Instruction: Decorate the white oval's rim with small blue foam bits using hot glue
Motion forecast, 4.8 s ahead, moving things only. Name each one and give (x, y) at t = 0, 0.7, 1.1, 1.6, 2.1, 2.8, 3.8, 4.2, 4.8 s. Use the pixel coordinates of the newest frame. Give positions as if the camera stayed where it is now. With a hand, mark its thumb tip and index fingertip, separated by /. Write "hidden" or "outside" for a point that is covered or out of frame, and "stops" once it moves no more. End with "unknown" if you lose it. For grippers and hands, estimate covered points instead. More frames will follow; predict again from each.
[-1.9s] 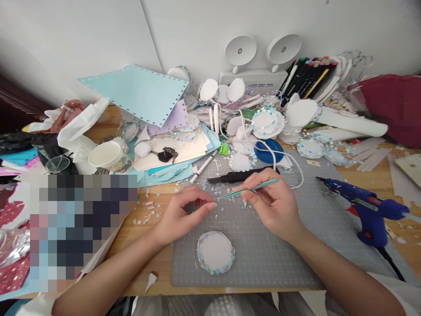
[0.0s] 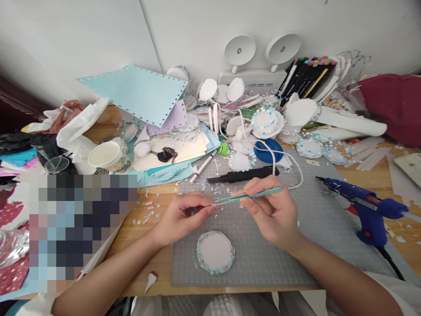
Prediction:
teal tweezers: (250, 196) (247, 193) (259, 185) (205, 234) (191, 227) (191, 229) (192, 234) stops
blue hot glue gun: (366, 206) (366, 206) (366, 206) (366, 206) (366, 206) (407, 177) (257, 188) stops
left hand: (214, 209)/(220, 211) (216, 209)/(219, 215) (212, 205)/(216, 214) (203, 203)/(202, 222) (200, 204)/(199, 225) (203, 206)/(201, 225) (207, 217)/(200, 235) stops
right hand: (244, 199)/(251, 197) (245, 194)/(250, 192) (251, 187)/(257, 185) (204, 233)/(194, 233) (373, 249)/outside (345, 184)/(380, 196) (254, 195)/(270, 210) (254, 195)/(269, 210) (254, 195)/(266, 209)

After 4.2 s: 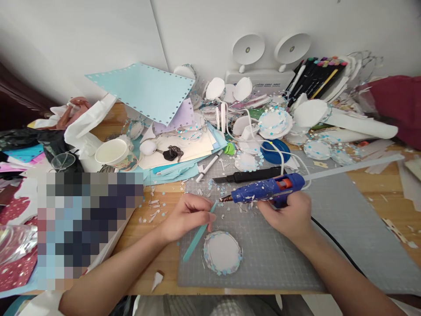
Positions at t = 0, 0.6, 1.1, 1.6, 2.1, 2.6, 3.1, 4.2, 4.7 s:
teal tweezers: (199, 233) (200, 233) (199, 233) (198, 234) (200, 230) (212, 228) (279, 167) (266, 189) (265, 190)
blue hot glue gun: (266, 189) (266, 189) (267, 189) (382, 192) (365, 200) stops
white oval with blue-dotted rim and wire loop: (222, 252) (222, 252) (222, 252) (222, 252) (222, 252) (222, 252) (222, 252) (225, 228) (220, 224)
left hand: (215, 217)/(209, 235) (216, 217)/(209, 236) (214, 218)/(209, 235) (212, 210)/(209, 227) (209, 202)/(212, 220) (207, 195)/(193, 215) (226, 221)/(229, 225) (217, 205)/(219, 209) (214, 202)/(216, 207)
right hand: (263, 195)/(279, 211) (263, 195)/(276, 210) (262, 193)/(274, 204) (347, 194)/(368, 200) (352, 238)/(372, 246) (212, 214)/(200, 212) (269, 168)/(271, 167) (258, 193)/(256, 192) (255, 194)/(254, 194)

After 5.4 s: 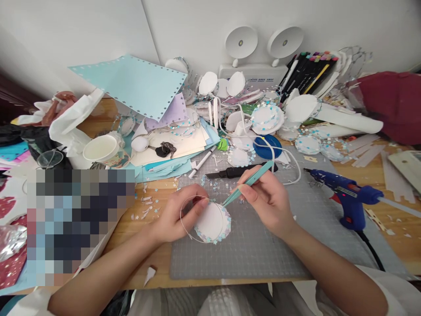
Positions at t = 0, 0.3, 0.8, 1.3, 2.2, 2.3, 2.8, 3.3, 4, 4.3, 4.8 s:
teal tweezers: (249, 183) (243, 186) (244, 182) (251, 168) (248, 189) (247, 190) (248, 183) (246, 182) (244, 184) stops
white oval with blue-dotted rim and wire loop: (212, 222) (212, 222) (213, 226) (215, 241) stops
left hand: (205, 202)/(207, 207) (205, 201)/(207, 205) (205, 203)/(208, 208) (217, 225)/(222, 229) (213, 204)/(214, 200) (211, 202)/(212, 202) (210, 202)/(214, 204) (210, 202)/(214, 202) (210, 203)/(216, 204) stops
right hand: (240, 185)/(240, 185) (236, 187)/(237, 189) (241, 179)/(241, 184) (242, 171)/(243, 169) (238, 192)/(242, 193) (236, 193)/(241, 193) (242, 186)/(245, 183) (240, 186)/(240, 181) stops

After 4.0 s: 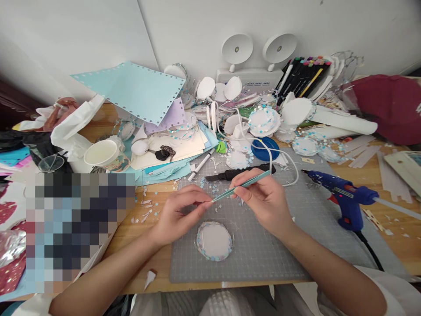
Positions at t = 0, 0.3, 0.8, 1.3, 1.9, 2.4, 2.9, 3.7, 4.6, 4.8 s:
teal tweezers: (242, 186) (242, 186) (241, 185) (252, 181) (206, 223) (196, 221) (179, 221) (178, 221) (180, 224) (182, 222)
blue hot glue gun: (345, 192) (345, 192) (345, 192) (345, 192) (345, 192) (345, 192) (345, 192) (343, 193) (255, 177) (254, 179)
white oval with blue-dotted rim and wire loop: (214, 241) (214, 241) (214, 241) (214, 241) (214, 241) (205, 236) (229, 235) (216, 233) stops
left hand: (209, 206)/(215, 206) (209, 206)/(215, 207) (211, 208)/(216, 208) (211, 205)/(214, 210) (200, 196)/(196, 218) (198, 192)/(202, 209) (192, 194)/(187, 214) (193, 199)/(186, 218) (199, 204)/(187, 223) (200, 203)/(188, 221)
right hand: (235, 188)/(236, 186) (236, 189)/(236, 186) (235, 187)/(236, 185) (244, 184)/(247, 183) (212, 222)/(194, 226) (220, 225)/(221, 232) (251, 222)/(253, 230) (325, 214)/(336, 196) (249, 190)/(261, 200) (249, 191)/(262, 203)

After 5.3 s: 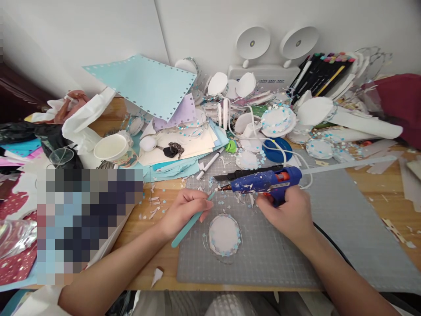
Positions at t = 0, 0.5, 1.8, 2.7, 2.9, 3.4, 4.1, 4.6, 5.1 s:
teal tweezers: (191, 222) (192, 222) (197, 224) (277, 176) (257, 183) (266, 178) (265, 183) (258, 188) (257, 187)
blue hot glue gun: (264, 181) (263, 181) (396, 212) stops
white oval with blue-dotted rim and wire loop: (224, 235) (224, 235) (224, 235) (224, 235) (224, 235) (224, 235) (232, 225) (227, 223) (227, 223)
left hand: (212, 204)/(198, 221) (212, 204)/(198, 222) (211, 197)/(210, 218) (221, 207)/(217, 218) (221, 220)/(219, 222) (215, 192)/(214, 208) (228, 217)/(222, 223) (229, 214)/(220, 220) (229, 214)/(221, 219)
right hand: (261, 193)/(277, 205) (262, 193)/(277, 206) (348, 248)/(344, 231) (265, 177)/(264, 177) (254, 180)/(252, 185) (264, 176)/(260, 180) (263, 181)/(259, 184) (252, 190)/(252, 194) (253, 188)/(252, 192)

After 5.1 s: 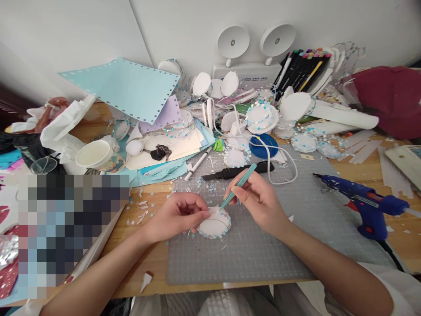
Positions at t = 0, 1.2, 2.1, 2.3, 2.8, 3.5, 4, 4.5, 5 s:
teal tweezers: (238, 186) (233, 188) (250, 169) (249, 174) (239, 186) (250, 184) (245, 196) (247, 190) (241, 191)
white oval with blue-dotted rim and wire loop: (214, 223) (212, 225) (213, 226) (214, 226) (214, 249) (201, 238) stops
left hand: (213, 214)/(206, 220) (212, 214)/(206, 220) (212, 215)/(206, 221) (211, 214)/(210, 218) (215, 222)/(212, 229) (198, 208)/(216, 213) (205, 202)/(210, 202) (207, 203)/(209, 205) (208, 207)/(211, 209)
right hand: (233, 187)/(233, 191) (228, 190)/(229, 192) (241, 170)/(245, 168) (237, 176)/(241, 173) (228, 188)/(228, 189) (234, 187)/(237, 187) (233, 200)/(238, 199) (234, 195)/(240, 193) (233, 194)/(239, 193)

